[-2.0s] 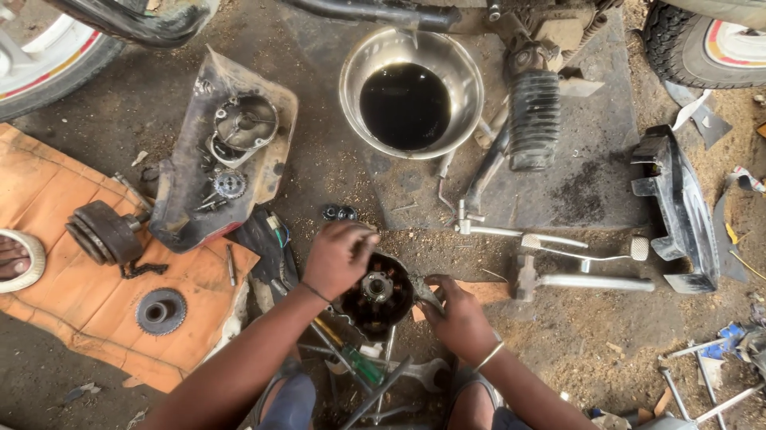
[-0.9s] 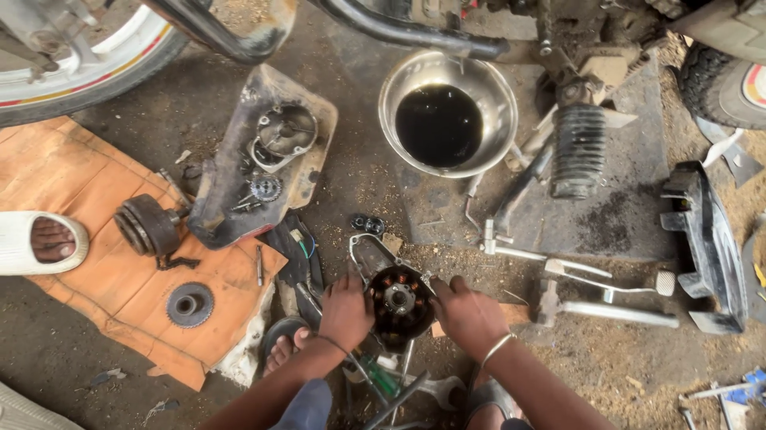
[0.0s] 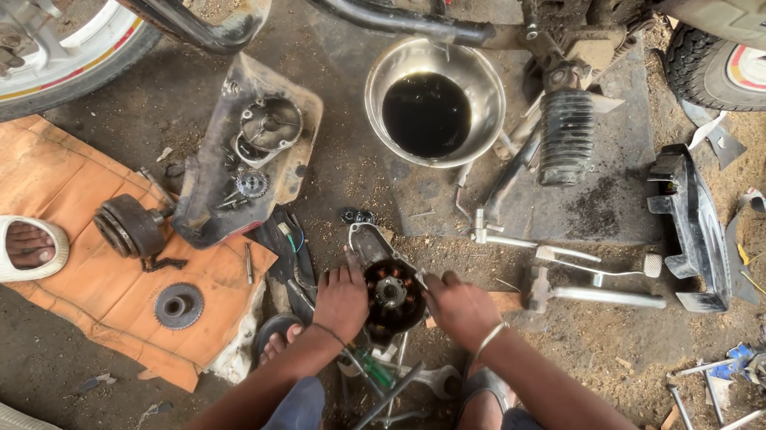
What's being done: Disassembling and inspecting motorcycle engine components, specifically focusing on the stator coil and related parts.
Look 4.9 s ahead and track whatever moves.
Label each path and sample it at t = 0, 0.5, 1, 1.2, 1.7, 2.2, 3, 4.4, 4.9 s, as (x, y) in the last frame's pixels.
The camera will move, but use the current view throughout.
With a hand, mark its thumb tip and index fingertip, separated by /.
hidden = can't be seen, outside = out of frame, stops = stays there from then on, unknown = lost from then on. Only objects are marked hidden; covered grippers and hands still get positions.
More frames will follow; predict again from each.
engine cover with copper stator coil: (388, 290) (387, 292) (389, 291) (391, 294) (388, 293) (385, 292) (384, 290) (409, 299) (406, 305)
flat metal scraper blade: hidden hidden hidden hidden hidden hidden hidden (463, 287) (416, 254)
left hand: (355, 287)/(347, 254) (361, 284)/(349, 253) (363, 286)/(353, 251) (364, 285)/(355, 251) (368, 284)/(349, 250) (361, 283)/(350, 249) (354, 285)/(352, 247) (433, 260)/(382, 221) (414, 259)/(382, 219)
right hand: (427, 296)/(430, 282) (415, 285)/(420, 277) (413, 282)/(419, 276) (419, 290)/(422, 280) (410, 287)/(413, 270) (393, 260)/(399, 251) (393, 259)/(399, 246) (461, 297)/(451, 276) (422, 270)/(422, 252)

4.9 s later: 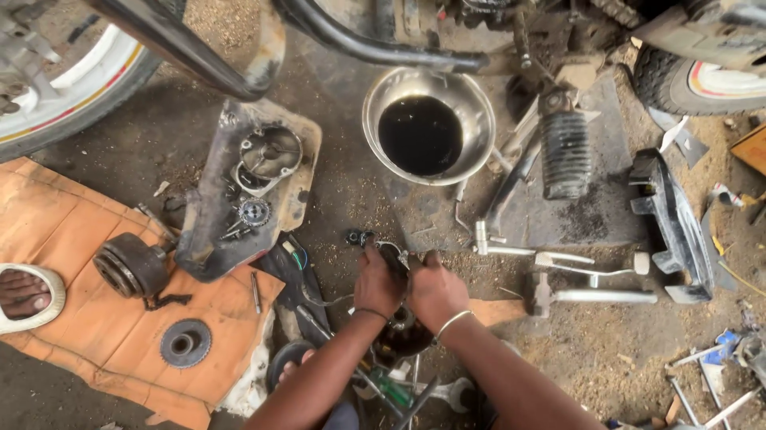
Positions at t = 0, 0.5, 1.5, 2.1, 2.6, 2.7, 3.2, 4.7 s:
engine cover with copper stator coil: (401, 318) (403, 324) (408, 324) (407, 326) (407, 324) (408, 318) (413, 307) (412, 311)
flat metal scraper blade: (407, 265) (406, 263) (408, 265) (400, 250) (394, 250) (394, 246) (404, 240) (407, 239)
left hand: (405, 270)/(369, 234) (402, 271)/(366, 235) (410, 274)/(368, 236) (407, 266)/(367, 237) (404, 264)/(368, 235) (402, 258)/(367, 234) (423, 280)/(367, 234) (423, 284)/(372, 234)
right hand: (415, 281)/(412, 263) (414, 280)/(412, 265) (413, 276)/(416, 262) (405, 266)/(408, 253) (402, 264)/(402, 248) (400, 261)/(400, 247) (421, 264)/(405, 239) (424, 258)/(407, 235)

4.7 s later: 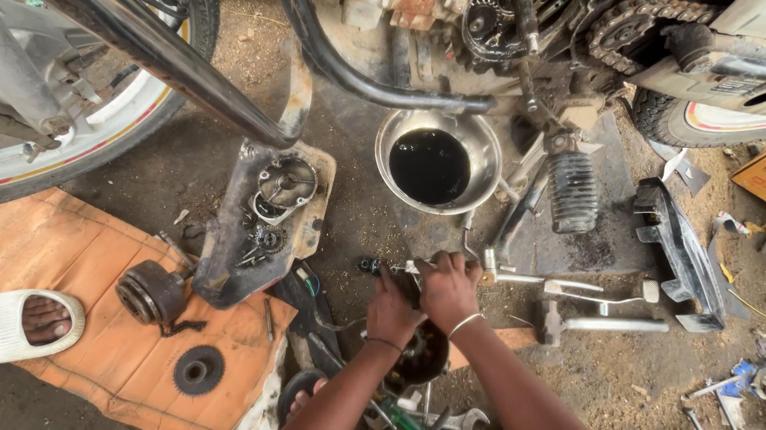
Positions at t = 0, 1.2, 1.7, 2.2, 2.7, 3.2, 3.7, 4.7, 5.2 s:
engine cover with copper stator coil: (419, 342) (417, 339) (413, 379) (393, 352) (375, 352) (400, 361) (407, 368) stops
flat metal scraper blade: (414, 269) (634, 374) (461, 375) (451, 371) (435, 376) (453, 354) (441, 337) stops
left hand: (430, 314)/(379, 264) (404, 311)/(374, 253) (354, 369)/(387, 337) (388, 318)/(398, 296) (338, 308)/(339, 296) (370, 319)/(363, 319) (387, 335)/(369, 336) (372, 337)/(359, 341) (376, 331)/(362, 334)
right hand: (431, 289)/(414, 265) (642, 400)/(606, 364) (459, 399)/(453, 364) (460, 389)/(441, 370) (440, 393)/(425, 375) (459, 375)/(451, 347) (444, 353)/(444, 334) (445, 360)/(442, 347) (448, 357)/(443, 343)

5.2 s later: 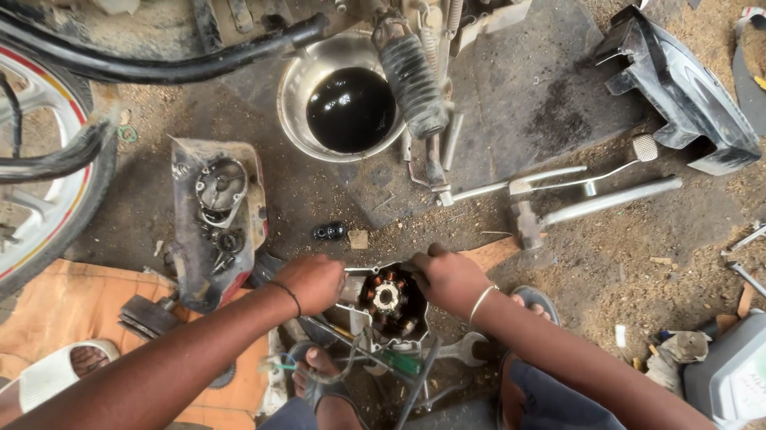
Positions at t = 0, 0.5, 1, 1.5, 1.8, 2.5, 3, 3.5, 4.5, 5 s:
engine cover with copper stator coil: (385, 301) (388, 295) (388, 296) (385, 297) (383, 299) (382, 299) (384, 298) (369, 294) (357, 299) (375, 293)
flat metal scraper blade: (409, 266) (428, 268) (434, 277) (428, 277) (426, 276) (426, 280) (430, 281) (437, 274) (418, 311) (425, 300)
left hand: (338, 281)/(330, 286) (334, 279)/(328, 281) (335, 278)/(328, 279) (334, 278)/(327, 280) (332, 276)/(326, 279) (336, 275)/(331, 280) (337, 275)/(333, 278) (315, 266)/(310, 266) (296, 281)/(296, 278) (327, 329)/(316, 340)
right hand: (418, 280)/(416, 267) (432, 278)/(433, 271) (440, 283)/(443, 280) (438, 287)/(440, 281) (433, 286)/(433, 277) (431, 283)/(439, 287) (436, 287)/(438, 285) (439, 287)/(433, 273) (420, 326)/(419, 302) (430, 314)/(428, 290)

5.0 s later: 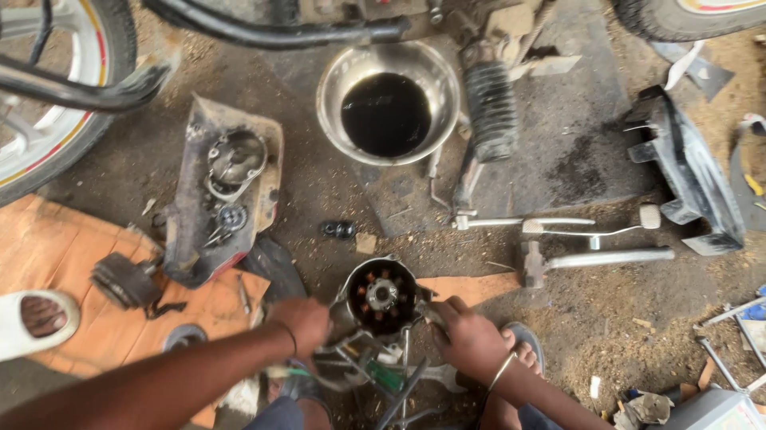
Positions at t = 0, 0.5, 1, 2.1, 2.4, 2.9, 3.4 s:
flat metal scraper blade: (430, 313) (442, 299) (440, 294) (425, 282) (400, 268) (399, 266) (414, 276)
left hand: (325, 325)/(310, 333) (348, 300)/(342, 279) (383, 354)/(336, 285) (412, 347)/(360, 267) (412, 343)/(364, 266) (409, 344)/(365, 264) (408, 350)/(367, 268)
right hand: (434, 327)/(434, 303) (447, 314)/(444, 290) (451, 313)/(446, 292) (437, 292)/(427, 276) (425, 285)/(409, 270) (417, 278)/(408, 266) (427, 285)/(416, 273)

